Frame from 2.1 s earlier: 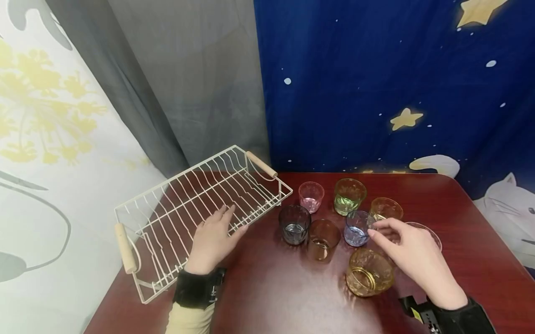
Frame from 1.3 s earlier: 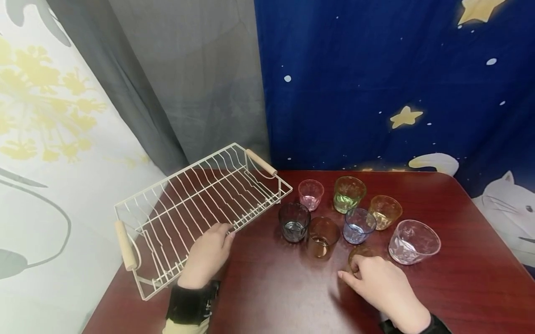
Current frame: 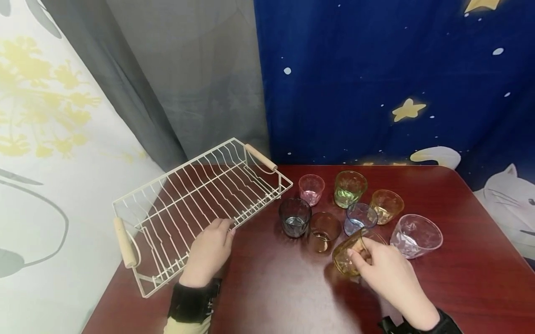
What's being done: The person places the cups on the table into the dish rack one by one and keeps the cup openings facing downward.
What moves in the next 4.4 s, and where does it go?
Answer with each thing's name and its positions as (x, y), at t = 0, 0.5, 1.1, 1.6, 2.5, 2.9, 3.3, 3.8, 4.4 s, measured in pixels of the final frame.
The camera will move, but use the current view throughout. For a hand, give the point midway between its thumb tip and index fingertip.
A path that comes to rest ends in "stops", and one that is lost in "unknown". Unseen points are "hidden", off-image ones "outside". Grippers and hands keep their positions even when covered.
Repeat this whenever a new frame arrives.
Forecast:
tall yellow glass: (358, 255) (352, 237) (315, 229) (310, 227) (298, 220) (282, 212) (260, 202) (230, 200) (203, 198)
left hand: (238, 224) (243, 219) (299, 215) (302, 221) (292, 211) (276, 199) (254, 192) (225, 188) (200, 187)
right hand: (356, 255) (357, 235) (328, 229) (321, 230) (310, 233) (309, 232) (314, 228) (317, 235) (317, 240)

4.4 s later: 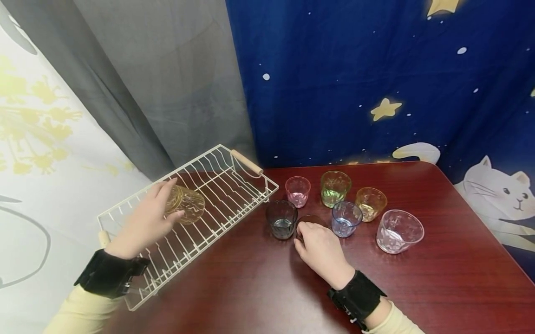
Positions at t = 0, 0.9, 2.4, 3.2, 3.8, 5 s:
tall yellow glass: (186, 204) (153, 214) (146, 219) (134, 219) stops
tall brown glass: (310, 229) (310, 229) (310, 229) (316, 232) (314, 221) (302, 216)
left hand: (185, 194) (152, 207) (145, 209) (165, 196) (228, 211) (287, 211)
right hand: (303, 240) (303, 240) (304, 239) (313, 230) (320, 215) (321, 216)

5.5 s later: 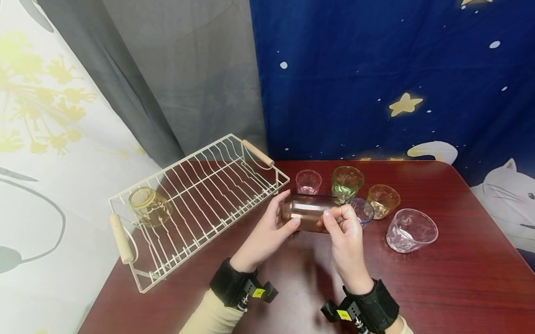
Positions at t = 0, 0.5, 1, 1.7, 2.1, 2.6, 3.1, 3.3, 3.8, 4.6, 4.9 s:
tall brown glass: (311, 213) (306, 212) (301, 209) (277, 203) (258, 193) (246, 189) (213, 172) (201, 172) (181, 179) (181, 185) (181, 186)
left hand: (300, 205) (296, 203) (291, 200) (267, 191) (254, 184) (239, 176) (214, 165) (203, 165) (185, 170) (182, 175) (182, 174)
right hand: (331, 216) (328, 216) (322, 217) (303, 220) (290, 218) (286, 218) (288, 223) stops

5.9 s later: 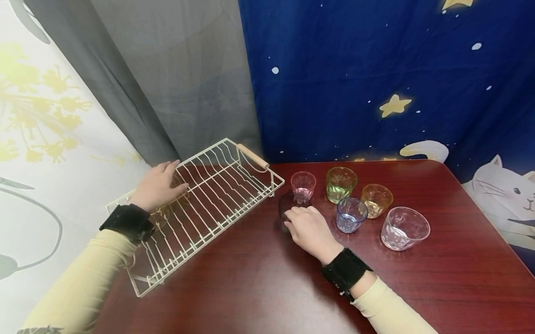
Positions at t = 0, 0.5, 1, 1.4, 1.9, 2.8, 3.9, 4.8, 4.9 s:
dark gray glass: (293, 210) (296, 209) (293, 207) (293, 209) (294, 208) (288, 205) (286, 205) stops
left hand: (187, 173) (213, 177) (241, 181) (257, 187) (271, 197) (279, 200) (276, 196) (277, 190) (278, 189)
right hand: (291, 221) (295, 215) (294, 214) (295, 213) (302, 210) (300, 211) (298, 213) (300, 216) (302, 215)

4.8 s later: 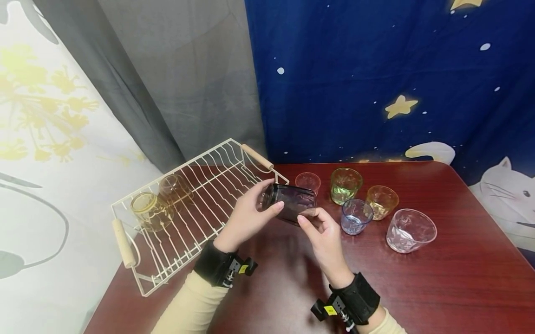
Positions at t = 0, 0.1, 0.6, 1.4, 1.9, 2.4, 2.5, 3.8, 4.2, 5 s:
dark gray glass: (289, 203) (289, 203) (288, 197) (266, 184) (245, 176) (228, 173) (225, 173) (207, 173) stops
left hand: (282, 191) (283, 189) (282, 184) (261, 172) (246, 165) (227, 163) (225, 163) (210, 168) stops
right hand: (305, 216) (307, 216) (318, 213) (365, 201) (392, 208) (397, 216) (397, 216) (397, 225) stops

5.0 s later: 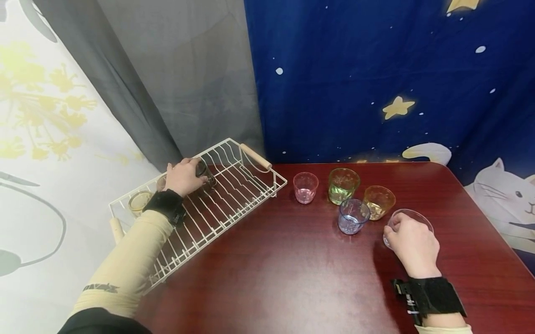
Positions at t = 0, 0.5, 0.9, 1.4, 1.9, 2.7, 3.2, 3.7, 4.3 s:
tall clear glass: (407, 229) (412, 229) (413, 223) (408, 213) (370, 207) (332, 205) (317, 210) (308, 214) (304, 213)
left hand: (207, 168) (204, 166) (213, 168) (226, 170) (248, 183) (276, 198) (294, 206) (299, 214) (294, 211)
right hand: (393, 228) (405, 225) (410, 217) (407, 208) (378, 204) (348, 204) (335, 212) (326, 217) (323, 219)

